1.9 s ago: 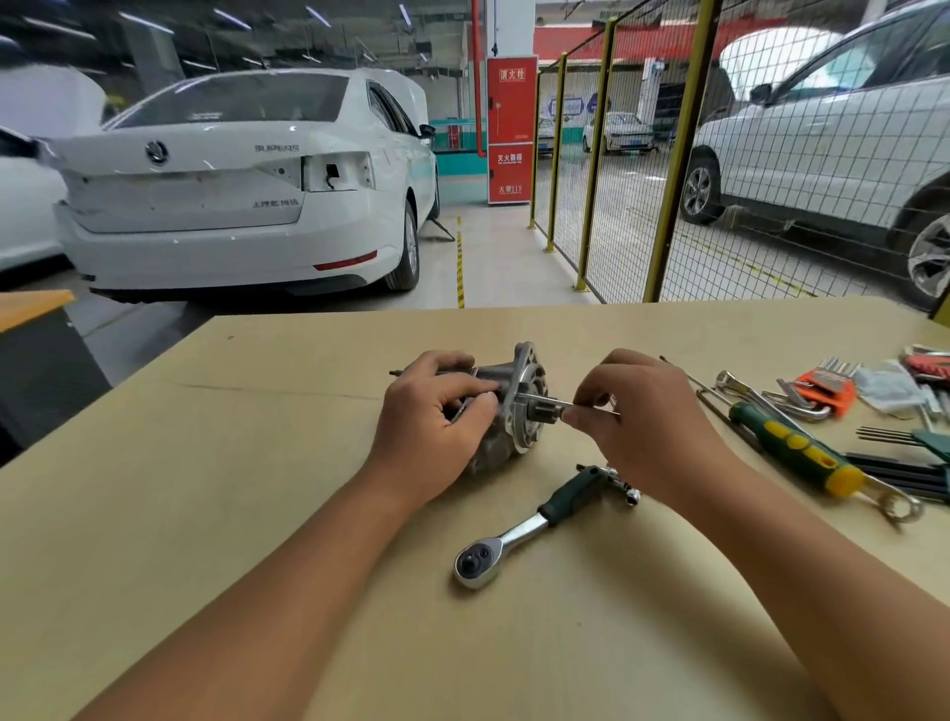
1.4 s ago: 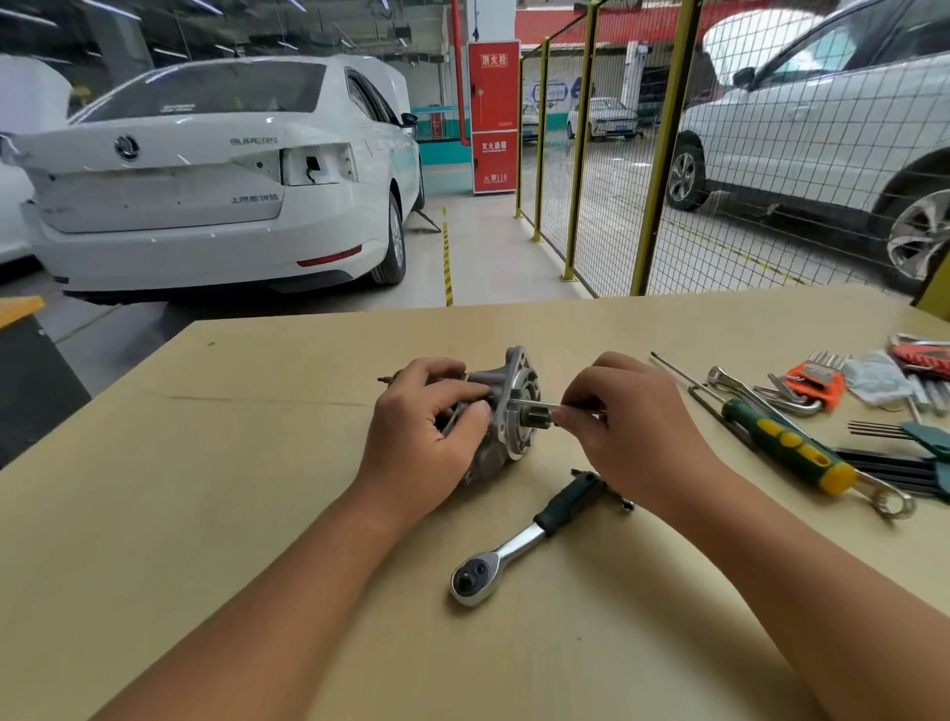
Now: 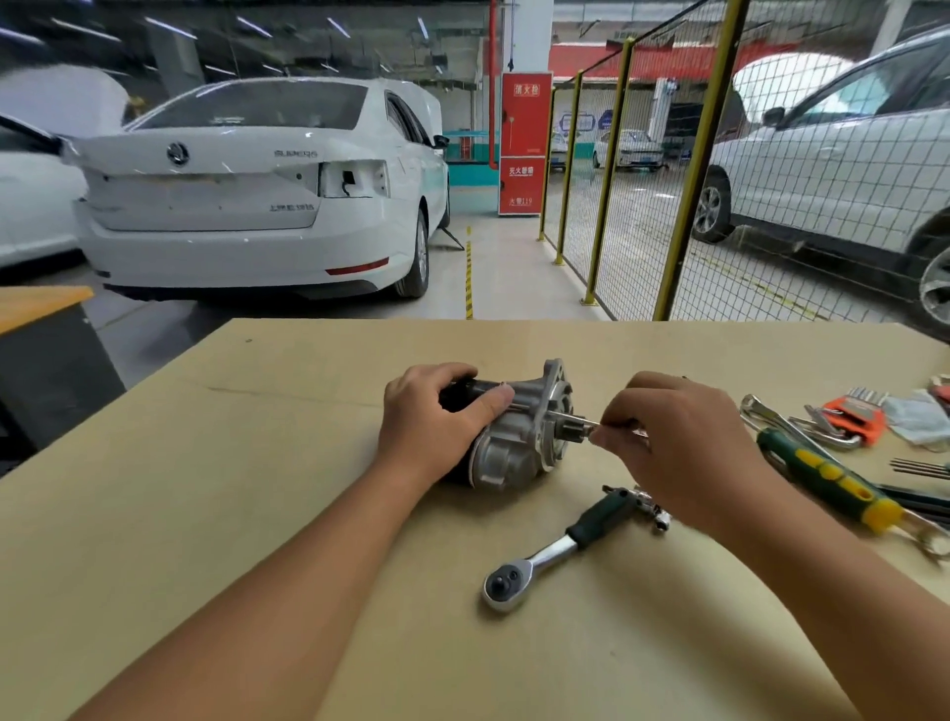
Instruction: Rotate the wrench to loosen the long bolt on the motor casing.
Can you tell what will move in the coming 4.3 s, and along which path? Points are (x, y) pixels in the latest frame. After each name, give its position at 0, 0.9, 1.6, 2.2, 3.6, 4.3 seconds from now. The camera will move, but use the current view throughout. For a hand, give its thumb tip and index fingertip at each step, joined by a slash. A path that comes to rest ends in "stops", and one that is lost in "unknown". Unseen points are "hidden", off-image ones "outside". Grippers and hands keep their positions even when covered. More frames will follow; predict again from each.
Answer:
silver and black starter motor: (502, 433) (500, 433) (498, 436) (520, 452) (525, 451) (527, 451)
silver L-shaped hex wrench: (592, 424) (587, 421) (594, 418) (621, 427) stops
left hand: (508, 387)/(480, 372) (501, 388)/(486, 373) (495, 384)/(490, 385) (556, 392)/(566, 387) (538, 402)/(551, 386) (538, 409)/(551, 386)
right hand: (589, 428)/(602, 429) (587, 421)/(598, 438) (601, 409)/(605, 426) (615, 428)/(630, 433) (616, 421)/(618, 433) (619, 434)/(623, 449)

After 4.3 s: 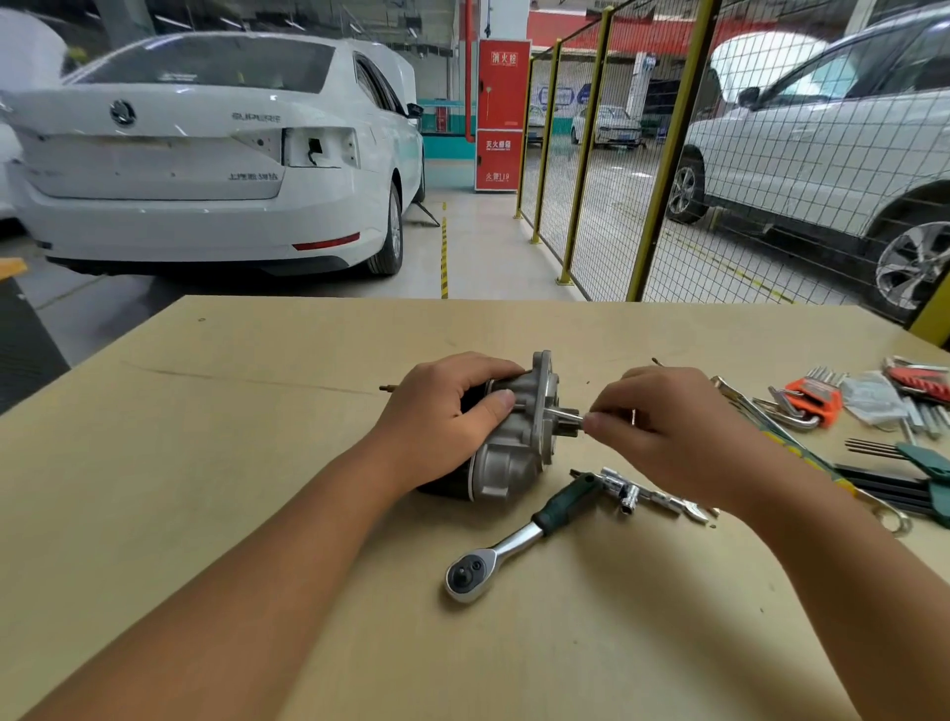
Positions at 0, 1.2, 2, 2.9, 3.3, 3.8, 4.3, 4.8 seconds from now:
right hand: (585, 419)/(589, 435) (584, 427)/(598, 424) (576, 427)/(579, 427) (592, 410)/(602, 426) (583, 417)/(603, 420) (587, 416)/(592, 422) (579, 407)/(584, 424) (572, 424)/(578, 427)

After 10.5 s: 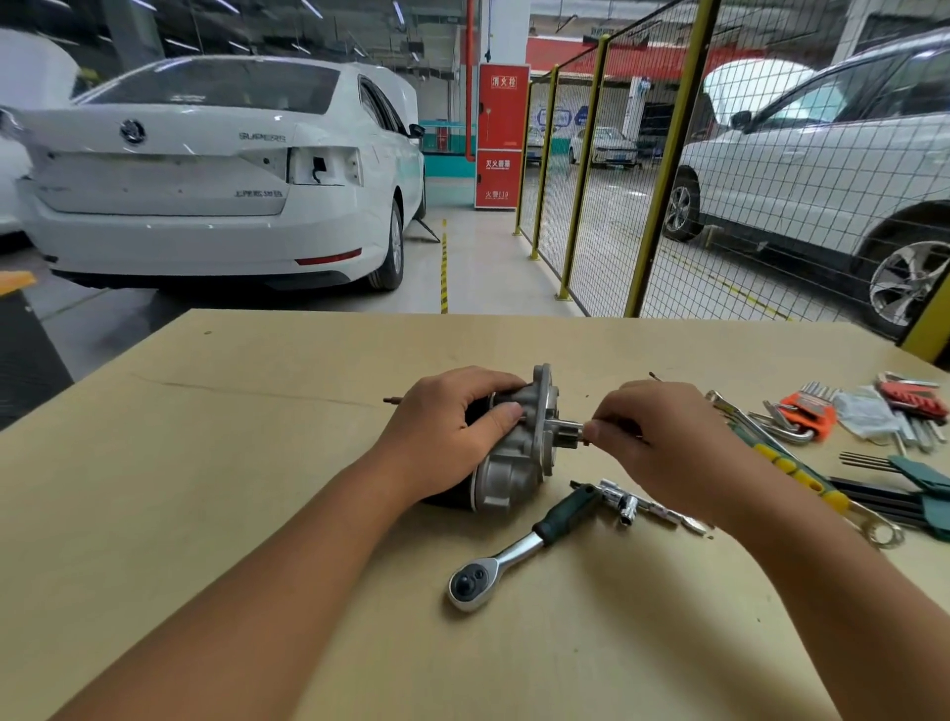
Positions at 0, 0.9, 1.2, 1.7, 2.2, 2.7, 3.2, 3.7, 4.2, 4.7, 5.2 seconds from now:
right hand: (584, 422)/(591, 437) (585, 437)/(597, 438) (587, 418)/(583, 420) (578, 438)/(598, 434) (572, 432)/(579, 431) (604, 422)/(594, 425) (588, 424)/(585, 430) (576, 430)/(593, 431) (576, 430)/(583, 433) (585, 425)/(590, 430) (594, 425)/(589, 433)

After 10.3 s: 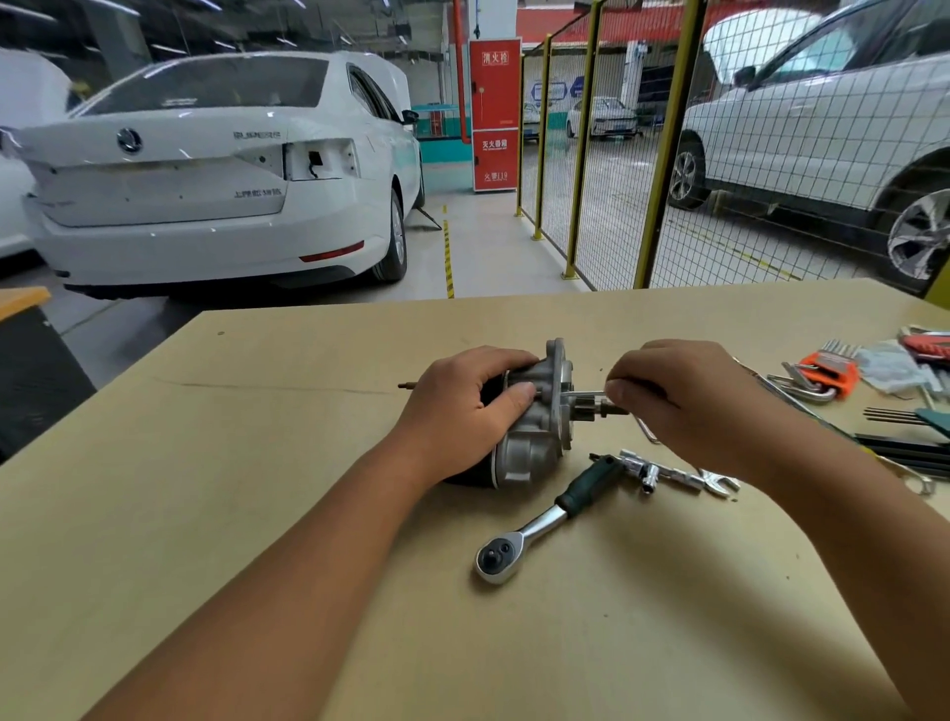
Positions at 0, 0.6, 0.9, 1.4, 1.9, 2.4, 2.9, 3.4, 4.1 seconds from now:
right hand: (612, 386)/(609, 401) (601, 406)/(613, 406) (603, 397)/(605, 404) (598, 395)/(603, 406) (595, 409)/(611, 404) stops

